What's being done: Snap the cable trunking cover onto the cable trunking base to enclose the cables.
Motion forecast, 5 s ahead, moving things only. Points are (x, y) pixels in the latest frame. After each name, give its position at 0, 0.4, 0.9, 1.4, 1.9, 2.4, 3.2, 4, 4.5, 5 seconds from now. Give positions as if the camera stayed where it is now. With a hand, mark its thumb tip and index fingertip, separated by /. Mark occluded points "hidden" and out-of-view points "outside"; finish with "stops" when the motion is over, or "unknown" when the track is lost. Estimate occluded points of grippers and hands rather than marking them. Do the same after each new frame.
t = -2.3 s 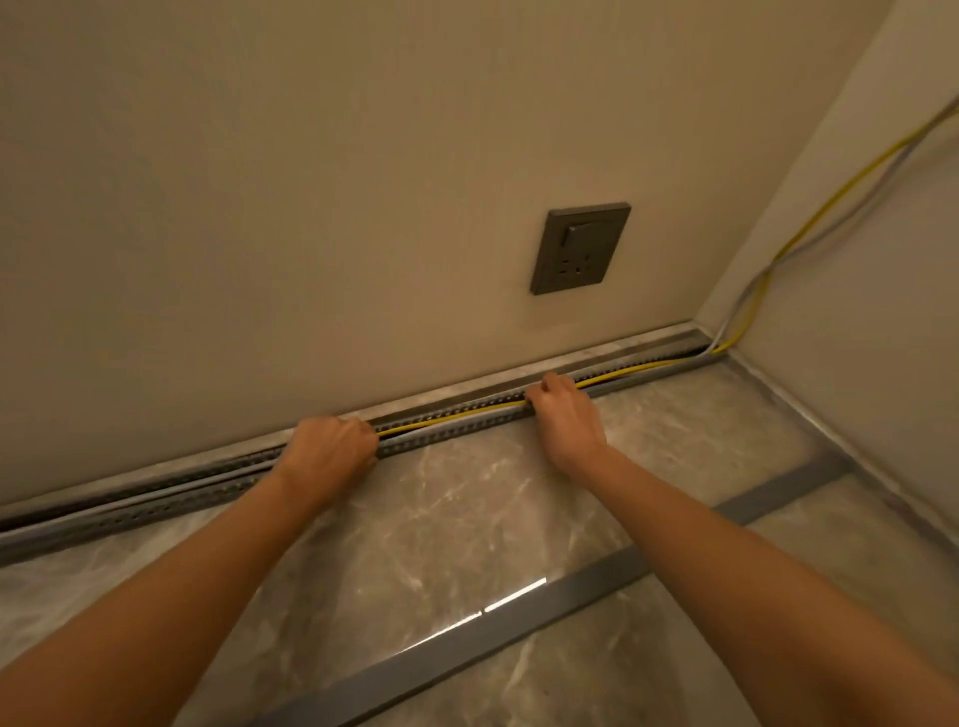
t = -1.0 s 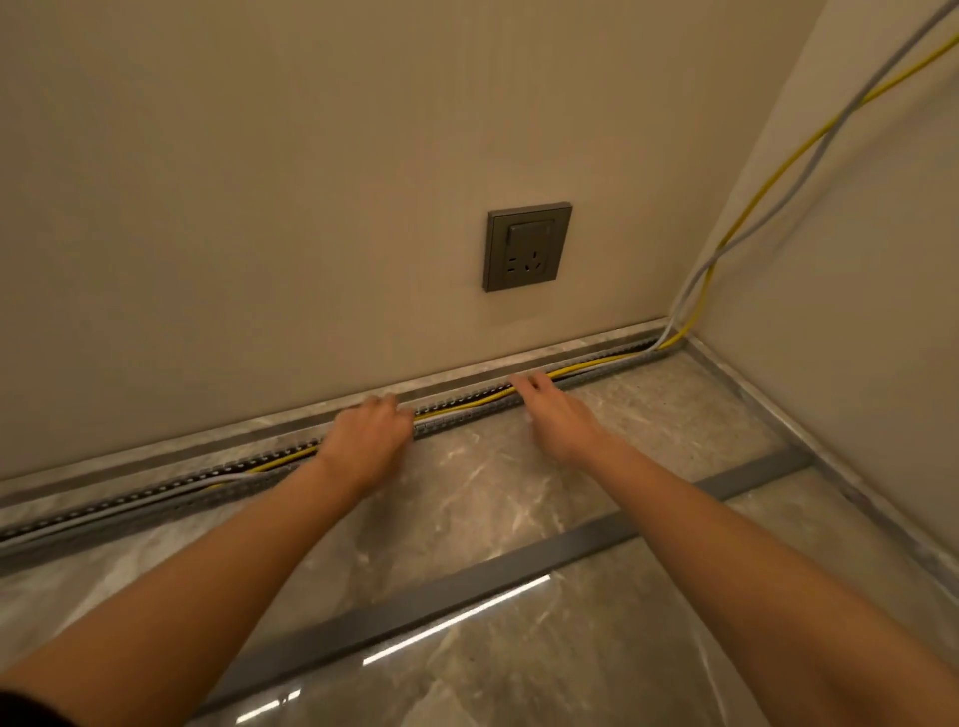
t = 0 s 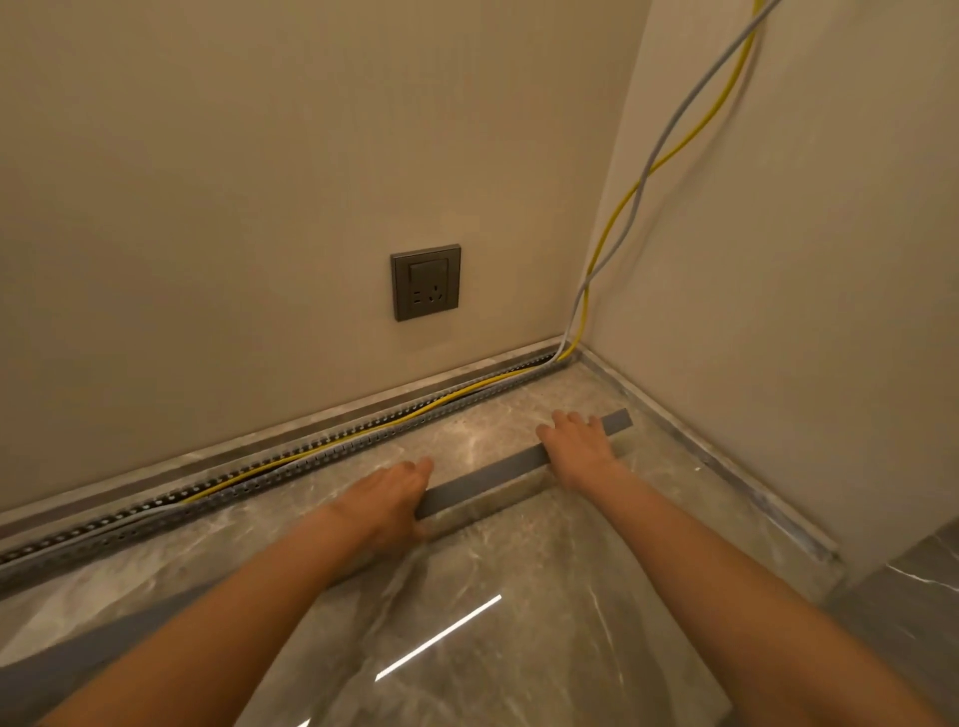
gray trunking cover: (427, 502) (345, 493) (352, 442) (350, 430) (391, 420) (412, 428) (419, 412) (420, 419) (405, 420) (420, 420)
slotted gray trunking base: (322, 456) (322, 456) (322, 456) (322, 456) (322, 456) (362, 473) (358, 475) (332, 482) (306, 484) (355, 479)
left hand: (438, 523)/(429, 485) (448, 450)/(443, 429) (452, 390)/(449, 369) (439, 395)/(436, 379) (501, 377)/(486, 362) (552, 373)/(537, 371) (553, 367)/(539, 358) (552, 368)/(535, 368) stops
right hand: (555, 447)/(544, 429) (555, 398)/(547, 379) (521, 361)/(504, 345) (511, 373)/(496, 354) (575, 352)/(570, 345) (571, 374)/(555, 355) (569, 358)/(569, 348) (570, 372)/(563, 364) stops

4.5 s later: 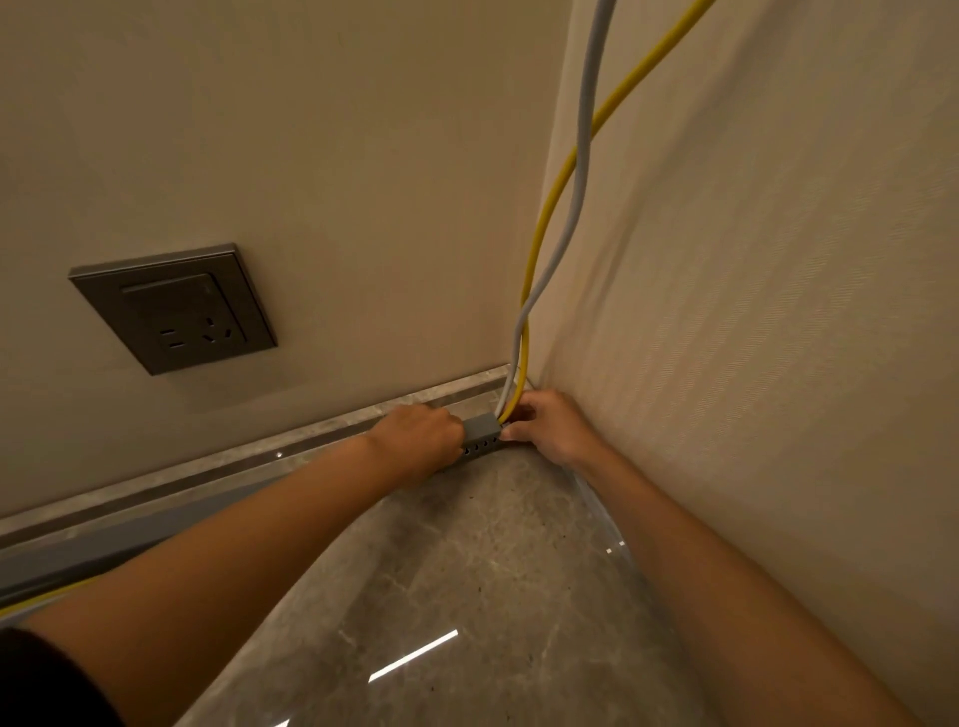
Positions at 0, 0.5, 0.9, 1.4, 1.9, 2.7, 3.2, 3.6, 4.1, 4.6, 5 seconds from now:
gray trunking cover: (225, 502) (258, 497) (266, 492) (272, 493) (275, 497) (280, 496) (295, 493) (292, 498) (290, 498) (288, 500) (300, 493)
slotted gray trunking base: (60, 597) (162, 574) (155, 575) (163, 569) (285, 523) (289, 523) (304, 519) (299, 521) (297, 522) (295, 524) (303, 520)
left hand: (460, 433)/(445, 425) (473, 435)/(452, 427) (478, 426)/(454, 423) (476, 434)/(456, 421) (441, 472)/(431, 449) (455, 436)/(446, 419) (478, 435)/(487, 394) (459, 441)/(454, 423) (455, 474)/(454, 435) (487, 438)/(477, 432) (498, 436)/(484, 427)
right hand: (500, 434)/(494, 421) (501, 435)/(495, 418) (498, 441)/(496, 424) (499, 442)/(500, 422) (499, 444)/(500, 428) (508, 442)/(502, 428) (510, 442)/(504, 427) (513, 442)/(505, 425) (517, 444)/(503, 428) (511, 409)/(502, 417) (514, 419)/(503, 417)

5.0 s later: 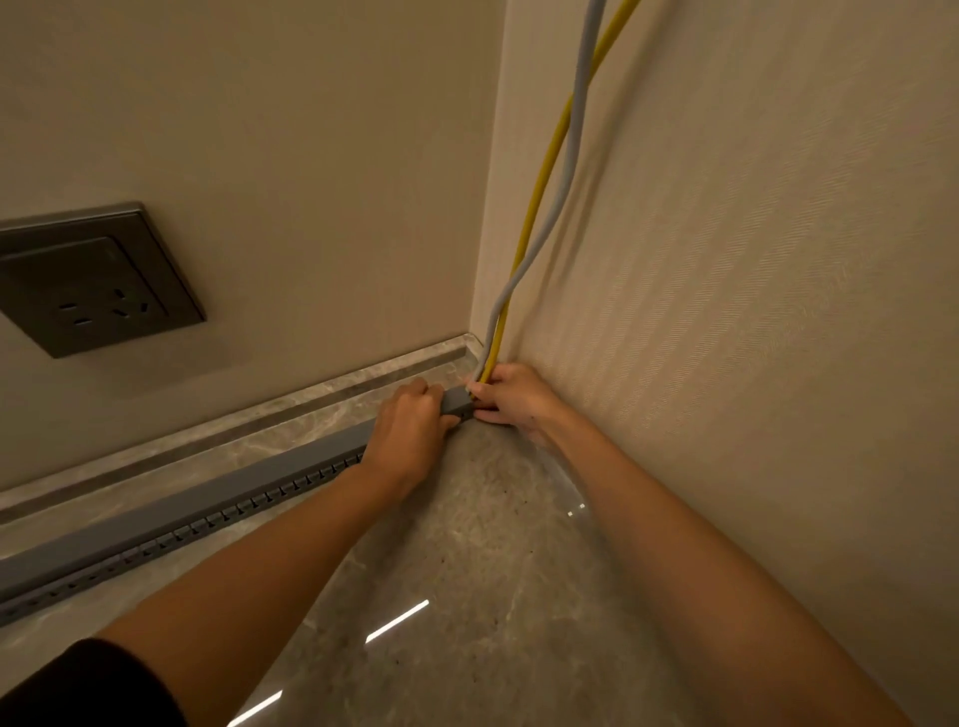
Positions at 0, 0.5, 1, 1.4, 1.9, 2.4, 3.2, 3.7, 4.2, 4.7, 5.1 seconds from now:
gray trunking cover: (247, 478) (240, 482) (218, 478) (194, 485) (175, 489) (196, 478) (185, 485) (174, 497) (208, 488) (199, 497) (198, 495)
slotted gray trunking base: (247, 505) (233, 513) (94, 565) (19, 592) (36, 573) (120, 531) (69, 549) (77, 556) (114, 547) (116, 554) (122, 549)
left hand: (456, 407)/(442, 399) (447, 406)/(432, 392) (446, 396)/(431, 385) (446, 397)/(429, 390) (443, 394)/(427, 398) (436, 381)/(435, 374) (435, 390)/(423, 399) (433, 388)/(423, 409) (437, 391)/(426, 405) (427, 426)/(429, 391) (437, 416)/(439, 390)
right hand: (472, 389)/(461, 388) (456, 419)/(452, 403) (458, 402)/(437, 393) (457, 402)/(439, 393) (447, 402)/(430, 388) (444, 397)/(426, 382) (445, 405)/(440, 404) (449, 409)/(438, 410) (446, 409)/(438, 401) (449, 408)/(439, 409) (446, 410)/(433, 402)

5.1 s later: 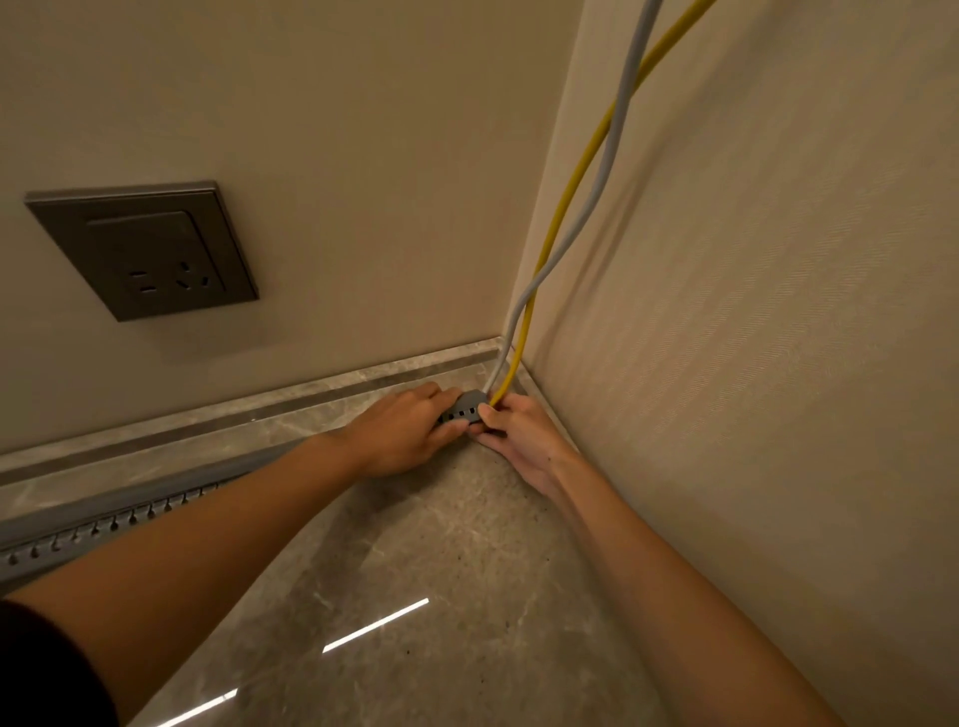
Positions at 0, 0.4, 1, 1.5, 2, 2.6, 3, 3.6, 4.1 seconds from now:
gray trunking cover: (232, 466) (230, 467) (220, 452) (192, 469) (204, 461) (221, 447) (247, 418) (253, 437) (260, 445)
slotted gray trunking base: (157, 510) (162, 509) (354, 454) (354, 452) (357, 445) (369, 440) (363, 445) (191, 481) (199, 492)
left hand: (465, 415)/(469, 389) (466, 400)/(459, 406) (460, 382)/(455, 392) (467, 394)/(452, 413) (467, 387)/(459, 409) (455, 374)/(441, 404) (465, 356)/(445, 386) (468, 370)/(453, 406) (472, 389)/(480, 387)
right hand: (474, 409)/(461, 401) (471, 415)/(461, 405) (474, 411)/(467, 400) (470, 410)/(473, 383) (470, 400)/(483, 385) stops

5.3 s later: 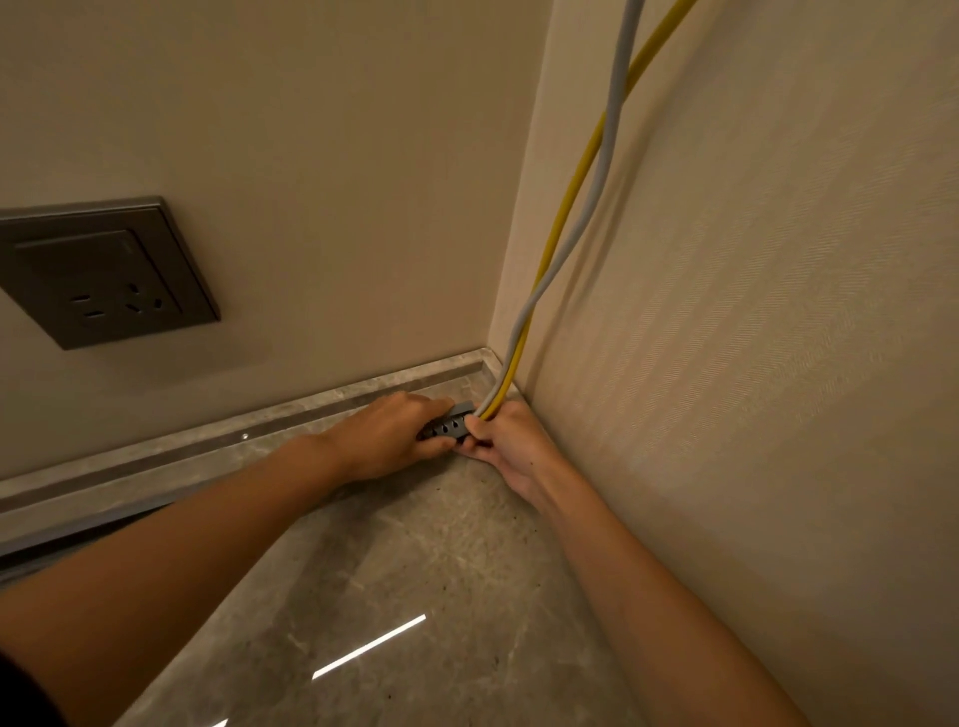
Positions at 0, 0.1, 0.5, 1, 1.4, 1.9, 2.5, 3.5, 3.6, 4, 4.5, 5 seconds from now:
gray trunking cover: (187, 486) (172, 490) (226, 483) (223, 487) (235, 473) (221, 477) (209, 480) (158, 494) (177, 490) (217, 473) (231, 470) (232, 471)
slotted gray trunking base: (90, 540) (57, 549) (211, 516) (208, 523) (235, 502) (206, 510) (208, 505) (55, 543) (87, 542) (202, 501) (230, 493) (178, 517)
left hand: (455, 435)/(454, 421) (445, 421)/(458, 421) (427, 416)/(458, 409) (451, 431)/(450, 401) (457, 421)/(457, 395) (457, 419)/(459, 393) (407, 407)/(427, 405) (442, 425)/(438, 402) (435, 441)/(432, 403) (426, 430)/(427, 400) (439, 425)/(438, 398) (447, 399)/(463, 387)
right hand: (461, 421)/(448, 417) (463, 424)/(452, 418) (466, 427)/(454, 414) (470, 429)/(461, 410) (476, 416)/(472, 403) (471, 413)/(466, 404) (474, 414)/(473, 400) (475, 416)/(473, 398) (473, 415)/(471, 398) (471, 411)/(470, 395) (463, 417)/(458, 406) (463, 419)/(469, 397)

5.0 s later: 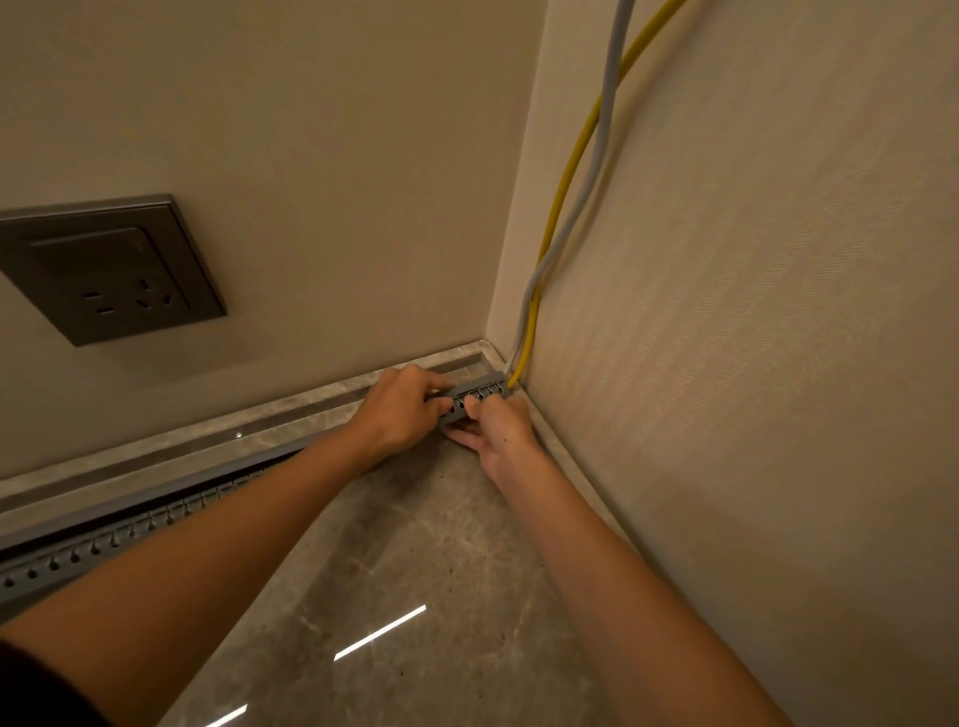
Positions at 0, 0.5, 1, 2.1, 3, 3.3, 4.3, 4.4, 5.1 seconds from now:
gray trunking cover: (240, 463) (227, 468) (207, 478) (206, 474) (249, 480) (205, 490) (174, 483) (211, 472) (221, 463)
slotted gray trunking base: (187, 510) (152, 516) (104, 540) (365, 463) (257, 503) (140, 545) (429, 421) (455, 409) (461, 404)
left hand: (449, 390)/(463, 377) (447, 386)/(462, 383) (458, 413)/(452, 401) (471, 395)/(462, 410) (409, 476)/(428, 416) (414, 430)/(397, 421) (421, 415)/(403, 400) (451, 407)/(435, 388) (464, 384)/(480, 361)
right hand: (464, 409)/(469, 388) (466, 410)/(467, 390) (464, 410)/(465, 393) (483, 400)/(467, 385) (489, 392)/(468, 392) (475, 387)/(477, 391) (479, 397)/(481, 362) (480, 392)/(480, 363) (474, 392)/(461, 374)

